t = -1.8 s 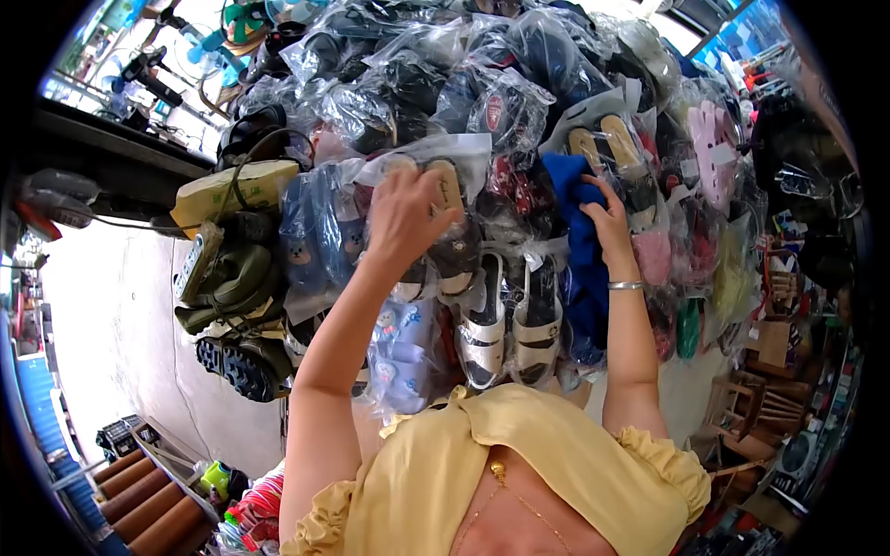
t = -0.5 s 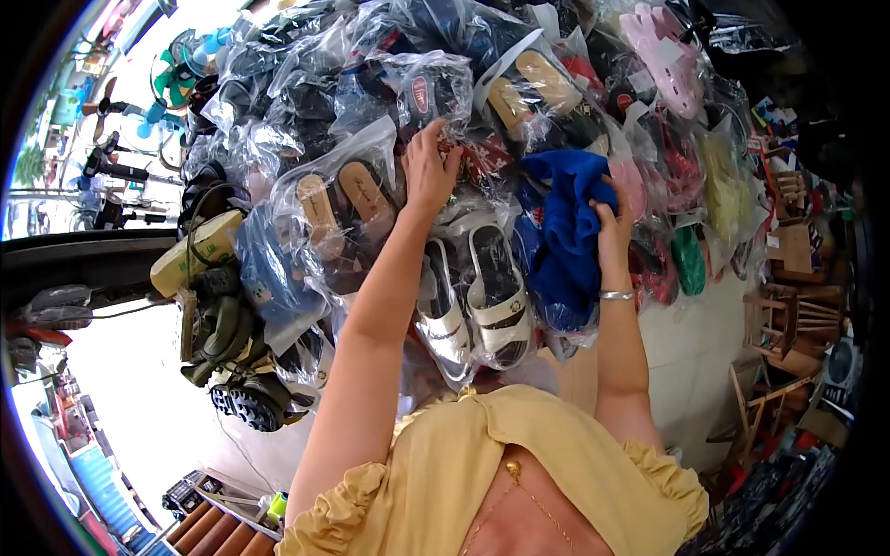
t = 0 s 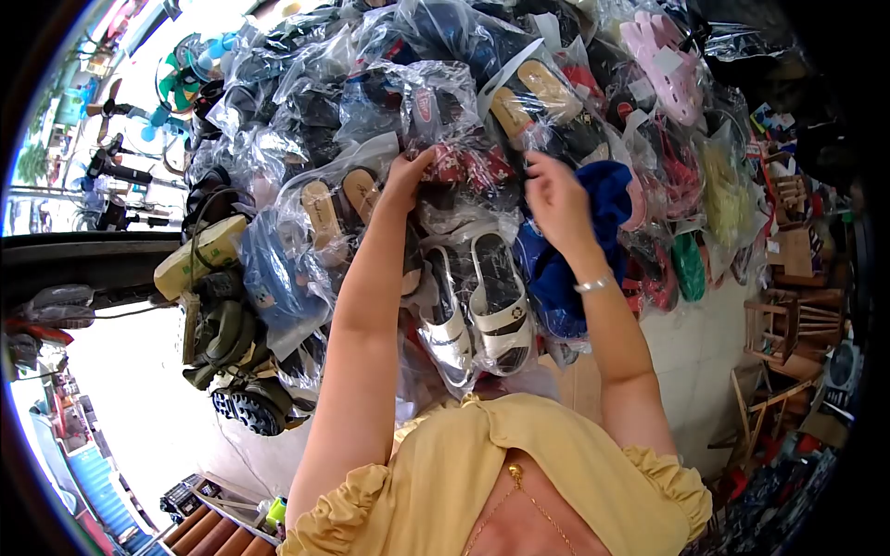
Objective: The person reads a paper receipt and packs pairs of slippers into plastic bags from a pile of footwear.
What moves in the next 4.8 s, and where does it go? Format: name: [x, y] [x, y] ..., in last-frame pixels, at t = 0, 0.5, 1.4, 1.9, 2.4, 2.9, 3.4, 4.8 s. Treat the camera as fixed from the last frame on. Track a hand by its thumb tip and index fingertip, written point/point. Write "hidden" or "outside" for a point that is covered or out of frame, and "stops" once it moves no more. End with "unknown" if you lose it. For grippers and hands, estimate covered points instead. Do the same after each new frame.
bagged red patterned slippers: [452, 142] [437, 153] [477, 168] [440, 163] [419, 153] [443, 164] [440, 162] [401, 212]
bagged black and tan strap sandals: [314, 108] [314, 108] [314, 108] [314, 108] [314, 108] [323, 101] [285, 109] [325, 295]
left hand: [432, 149]/[432, 150] [413, 158]/[414, 150] [448, 175]/[450, 174] [412, 188]/[399, 169] [408, 174]/[381, 143] [323, 92]/[285, 85] [248, 109]/[230, 111] [272, 341]/[264, 312]
right hand: [520, 185]/[523, 157] [483, 180]/[482, 174] [525, 192]/[532, 176] [493, 174]/[499, 159] [441, 155]/[443, 121] [417, 182]/[420, 156] [418, 183]/[419, 158] [352, 262]/[338, 228]

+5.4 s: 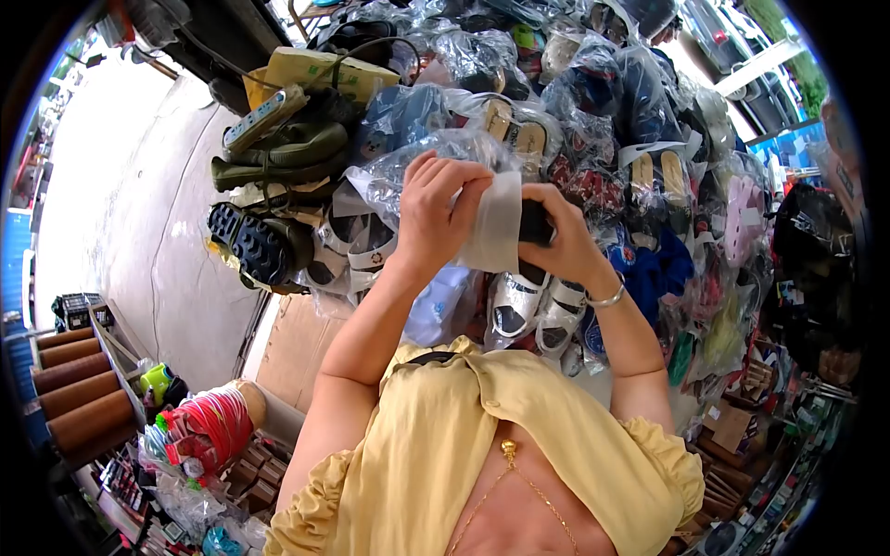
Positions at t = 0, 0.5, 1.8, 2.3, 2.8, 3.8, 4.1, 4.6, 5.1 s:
blue cloth: [651, 274] [651, 274] [651, 274] [651, 274] [651, 274] [651, 274] [636, 281] [613, 224] [546, 191]
bagged black and tan strap sandals: [452, 202] [419, 215] [430, 185] [432, 184] [430, 203] [496, 221] [495, 227] [482, 229] [474, 236]
left hand: [488, 198]/[482, 175] [491, 216]/[487, 195] [529, 206]/[523, 171] [548, 188]/[544, 185] [552, 201]/[546, 201] [480, 178]/[483, 162] [460, 245]/[464, 209] [525, 309]/[544, 269] [515, 312]/[525, 281]
right hand: [515, 240]/[518, 190] [493, 233]/[511, 197] [495, 211]/[481, 199] [448, 252]/[461, 213] [466, 227]/[467, 200] [516, 222]/[511, 210] [635, 256]/[668, 240] [605, 224]/[623, 204] [509, 210]/[508, 181]

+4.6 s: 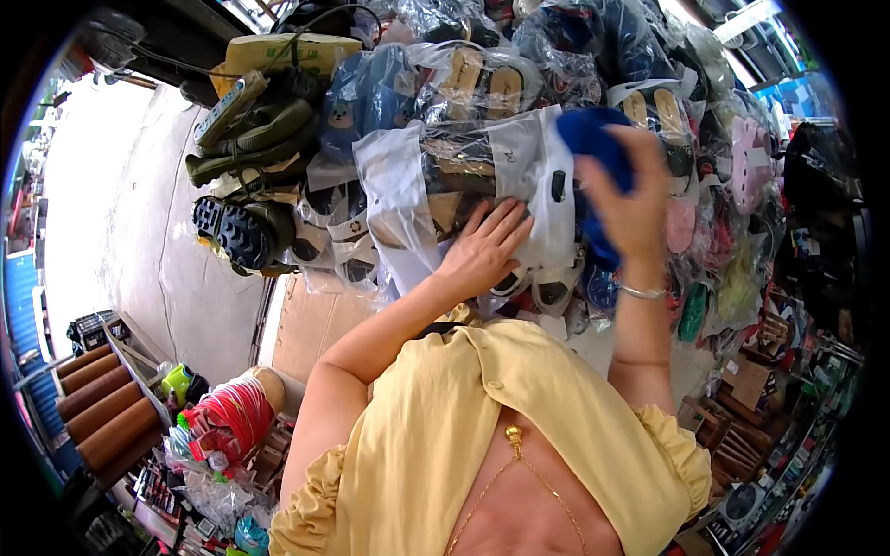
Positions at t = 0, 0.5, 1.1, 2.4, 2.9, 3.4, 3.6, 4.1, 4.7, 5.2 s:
blue cloth: [595, 160] [518, 131] [622, 214] [636, 220] stops
bagged black and tan strap sandals: [459, 183] [453, 192] [463, 187] [447, 194] [469, 163] [474, 188] [456, 191] [465, 145] [459, 129] [439, 142]
left hand: [513, 264]/[529, 219] [505, 269]/[512, 234] [435, 266]/[434, 213] [394, 252]/[402, 244] [378, 211]/[396, 211] [431, 140]/[448, 150] [404, 84]/[420, 80] [414, 137]/[348, 90] [423, 239]/[409, 223] [409, 244]/[407, 232]
right hand: [582, 160]/[600, 134] [479, 158]/[472, 126] [615, 179]/[616, 165] [481, 208]/[471, 194] [510, 215]/[499, 199] [495, 225]/[494, 199] [478, 211]/[477, 192] [529, 172]/[530, 162] [498, 146]/[491, 133] [487, 183]/[475, 183]

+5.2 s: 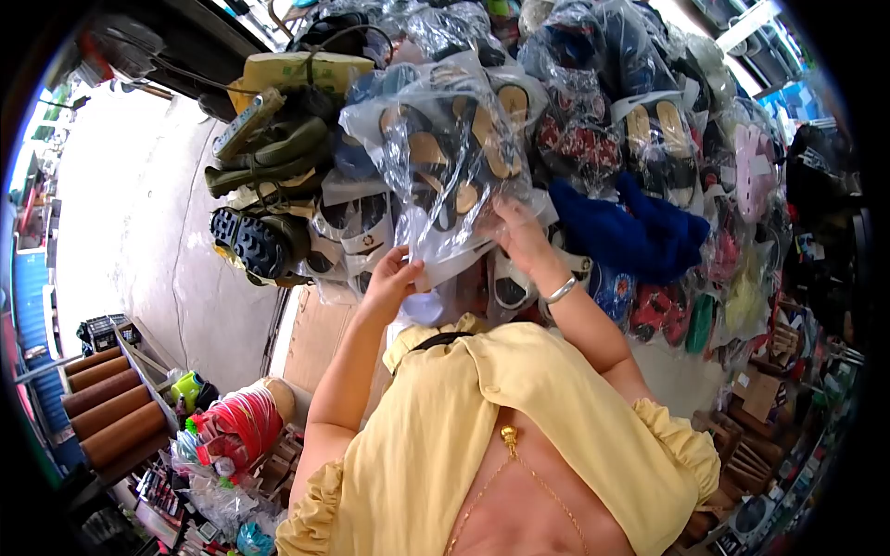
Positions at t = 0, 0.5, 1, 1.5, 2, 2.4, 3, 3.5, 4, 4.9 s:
bagged black and tan strap sandals: [448, 160] [448, 164] [455, 166] [460, 157] [460, 158] [467, 162] [453, 163] outside [514, 16] [509, 13]
bagged black glittery slippers: [453, 31] [453, 31] [453, 31] [453, 31] [453, 31] [453, 31] [453, 31] [453, 31] [453, 31] outside
left hand: [419, 257]/[417, 246] [404, 264]/[407, 271] [411, 270]/[413, 278] [407, 272]/[409, 279] [398, 274]/[397, 281] [424, 151]/[407, 112] [458, 79]/[459, 71] outside [518, 39]/[520, 40] [386, 17]/[389, 4]
right hand: [494, 199]/[483, 199] [547, 205]/[551, 203] [461, 261]/[463, 260] [432, 274]/[432, 272] [564, 206]/[565, 200] [558, 205]/[567, 189] [569, 228]/[571, 218] [569, 226]/[569, 217] [566, 227]/[564, 216] [562, 224]/[561, 213]

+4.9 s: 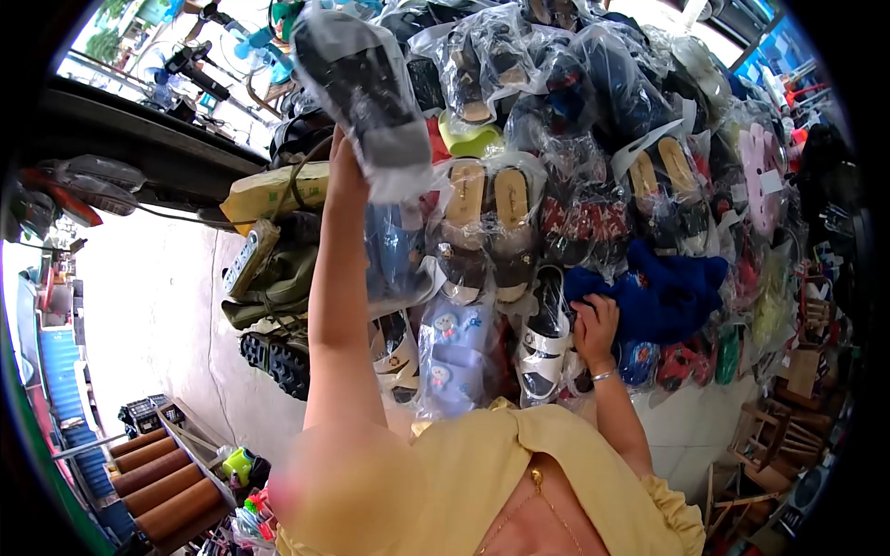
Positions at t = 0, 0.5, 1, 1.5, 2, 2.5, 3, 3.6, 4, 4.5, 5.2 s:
bagged black glittery slippers: [362, 97] [383, 258] [333, 283] [446, 289] [442, 302] [465, 291] [451, 279] [441, 297] [443, 296] [444, 291] [461, 281]
left hand: [354, 132]/[353, 112] [322, 267]/[344, 250] [375, 337]/[293, 311] [425, 307]/[394, 280] [417, 328]/[401, 295] [408, 320]/[398, 299] [362, 324]/[366, 309] [481, 368]/[482, 363] [408, 357]/[406, 354] [443, 360]/[439, 349] [470, 369]/[467, 355]
right hand: [578, 315]/[575, 304] [525, 298]/[521, 285] [434, 327]/[424, 296] [454, 318]/[501, 263] [484, 302]/[488, 268] [494, 351]/[503, 308] [516, 304]/[508, 273] [502, 354]/[507, 342] [524, 349]/[533, 330] [546, 331]/[552, 320] [496, 323]/[525, 270]

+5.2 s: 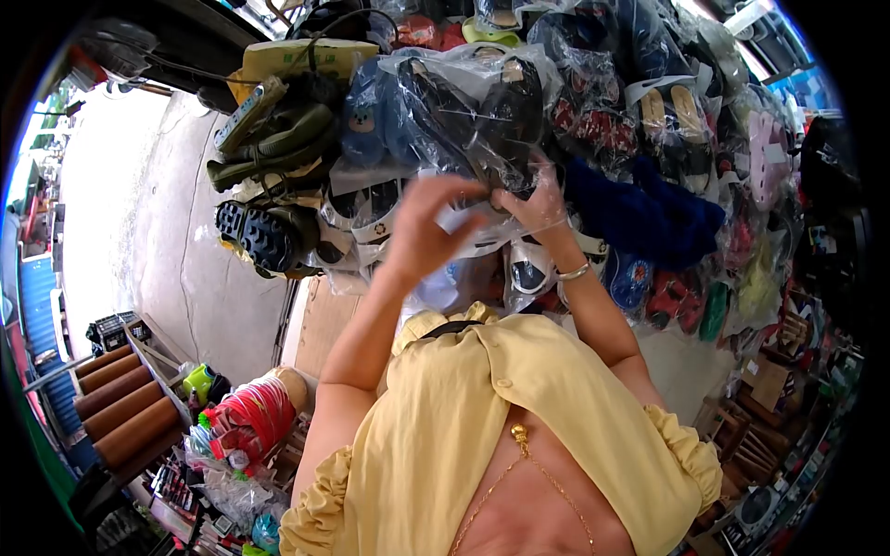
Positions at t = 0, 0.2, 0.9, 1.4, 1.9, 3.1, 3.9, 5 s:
bagged black glittery slippers: [473, 132] [471, 137] [482, 144] [490, 145] [485, 155] [450, 176] [447, 169] [486, 149]
left hand: [472, 213]/[475, 187] [395, 122]/[371, 105] [430, 140]/[416, 130] [435, 152]/[406, 135] [409, 145]/[369, 126] [380, 142]/[381, 140] [393, 151]/[389, 154] [382, 143]/[390, 143]
right hand: [500, 190]/[536, 141] [496, 194]/[523, 152] [521, 219]/[535, 183] [521, 205]/[521, 181] [512, 208]/[536, 162] [492, 205]/[486, 191] [470, 191]/[443, 161] [546, 153]/[531, 135]

